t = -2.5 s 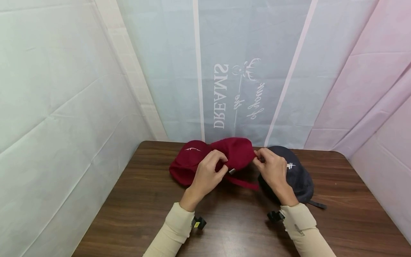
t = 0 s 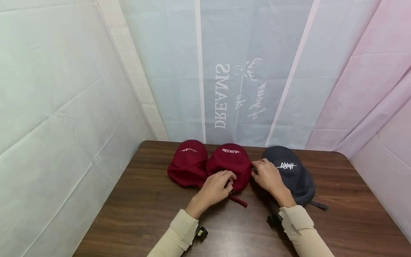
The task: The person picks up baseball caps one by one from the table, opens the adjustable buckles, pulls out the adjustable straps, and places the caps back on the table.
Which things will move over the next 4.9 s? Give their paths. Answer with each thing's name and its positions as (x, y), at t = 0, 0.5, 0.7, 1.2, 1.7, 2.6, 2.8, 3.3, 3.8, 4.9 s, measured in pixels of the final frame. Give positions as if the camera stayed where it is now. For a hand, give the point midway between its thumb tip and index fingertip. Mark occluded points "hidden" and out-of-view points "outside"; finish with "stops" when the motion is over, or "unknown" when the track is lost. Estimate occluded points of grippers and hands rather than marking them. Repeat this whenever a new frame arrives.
left hand: (236, 184) (244, 185) (247, 185) (255, 188) (263, 187) (277, 187) (278, 187) (283, 192) (284, 198) (279, 190)
right hand: (256, 168) (259, 169) (262, 170) (271, 174) (281, 182) (294, 191) (293, 195) (296, 204) (291, 204) (293, 195)

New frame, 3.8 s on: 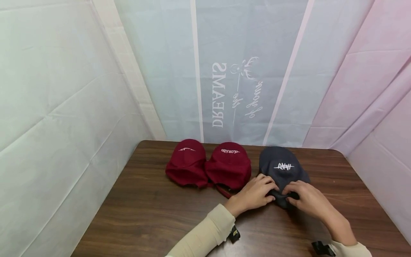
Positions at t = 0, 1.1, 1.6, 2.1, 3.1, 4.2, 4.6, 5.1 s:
left hand: (282, 196) (277, 188) (275, 181) (272, 174) (268, 176) (273, 172) (272, 168) (274, 165)
right hand: (289, 202) (290, 193) (289, 187) (287, 179) (286, 163) (291, 156) stops

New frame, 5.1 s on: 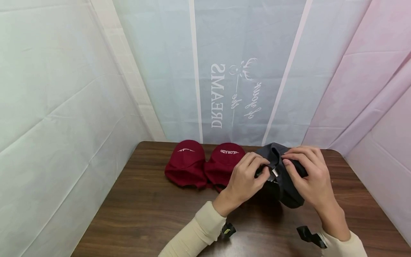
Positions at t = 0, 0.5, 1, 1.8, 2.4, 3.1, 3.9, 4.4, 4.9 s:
dark gray cap with white lettering: (277, 175) (268, 185) (258, 186) (251, 186) (250, 191) (249, 197) (249, 198) (249, 200) (248, 202)
left hand: (272, 166) (270, 163) (258, 162) (249, 159) (250, 161) (256, 169) (253, 169) stops
right hand: (290, 160) (288, 161) (275, 168) (266, 170) (264, 171) (263, 170) (258, 172) stops

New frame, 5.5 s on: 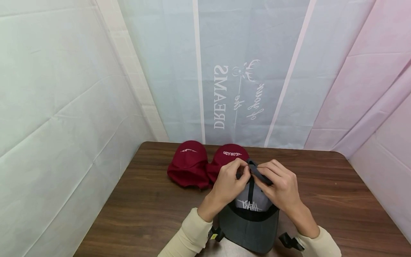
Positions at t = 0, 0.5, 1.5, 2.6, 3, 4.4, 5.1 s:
left hand: (252, 171) (246, 166) (249, 166) (248, 172) (246, 173) (236, 169) (243, 172)

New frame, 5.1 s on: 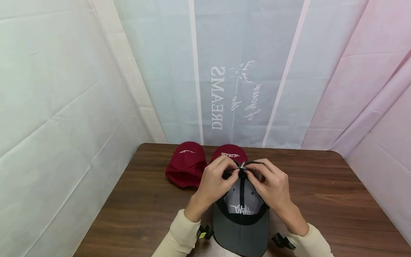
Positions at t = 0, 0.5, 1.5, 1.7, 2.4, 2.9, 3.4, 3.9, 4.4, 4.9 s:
left hand: (241, 172) (237, 172) (235, 172) (235, 172) (231, 171) (228, 170) (224, 169) (228, 172) (233, 177) (238, 171)
right hand: (250, 170) (249, 170) (251, 170) (251, 170) (256, 168) (257, 167) (261, 166) stops

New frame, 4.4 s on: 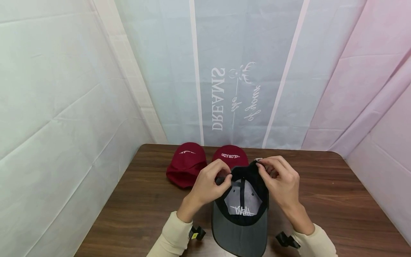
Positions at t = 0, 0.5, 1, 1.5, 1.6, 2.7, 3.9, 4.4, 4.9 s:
dark gray cap with white lettering: (241, 208) (242, 208) (241, 209) (238, 208) (236, 207) (232, 196) (256, 181) (267, 172) (269, 162)
left hand: (233, 177) (238, 171) (244, 168) (240, 164) (237, 161) (226, 153) (238, 154) (248, 157) (256, 159)
right hand: (264, 164) (262, 166) (260, 169) (257, 170) (255, 172) (257, 195) (284, 181) (297, 172) (305, 164)

